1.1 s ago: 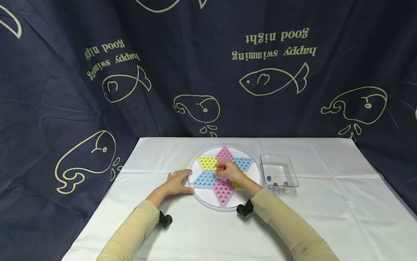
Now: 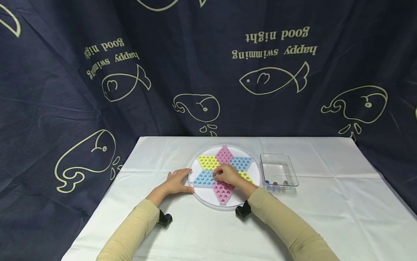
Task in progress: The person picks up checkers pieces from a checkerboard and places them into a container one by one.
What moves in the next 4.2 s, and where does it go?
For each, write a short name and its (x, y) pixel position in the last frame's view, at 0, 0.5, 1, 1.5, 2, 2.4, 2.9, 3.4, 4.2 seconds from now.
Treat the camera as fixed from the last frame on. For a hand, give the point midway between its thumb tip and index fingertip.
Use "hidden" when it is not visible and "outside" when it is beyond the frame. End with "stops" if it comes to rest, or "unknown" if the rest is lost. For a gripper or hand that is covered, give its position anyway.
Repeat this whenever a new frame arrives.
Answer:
small glass checkers marble: (214, 176) (215, 176) (217, 176) (224, 171) (235, 164) (243, 158) (255, 154) (264, 154) (277, 158)
right hand: (217, 178) (218, 177) (219, 176) (227, 170) (239, 164) (246, 157) (259, 155) (268, 155) (281, 159)

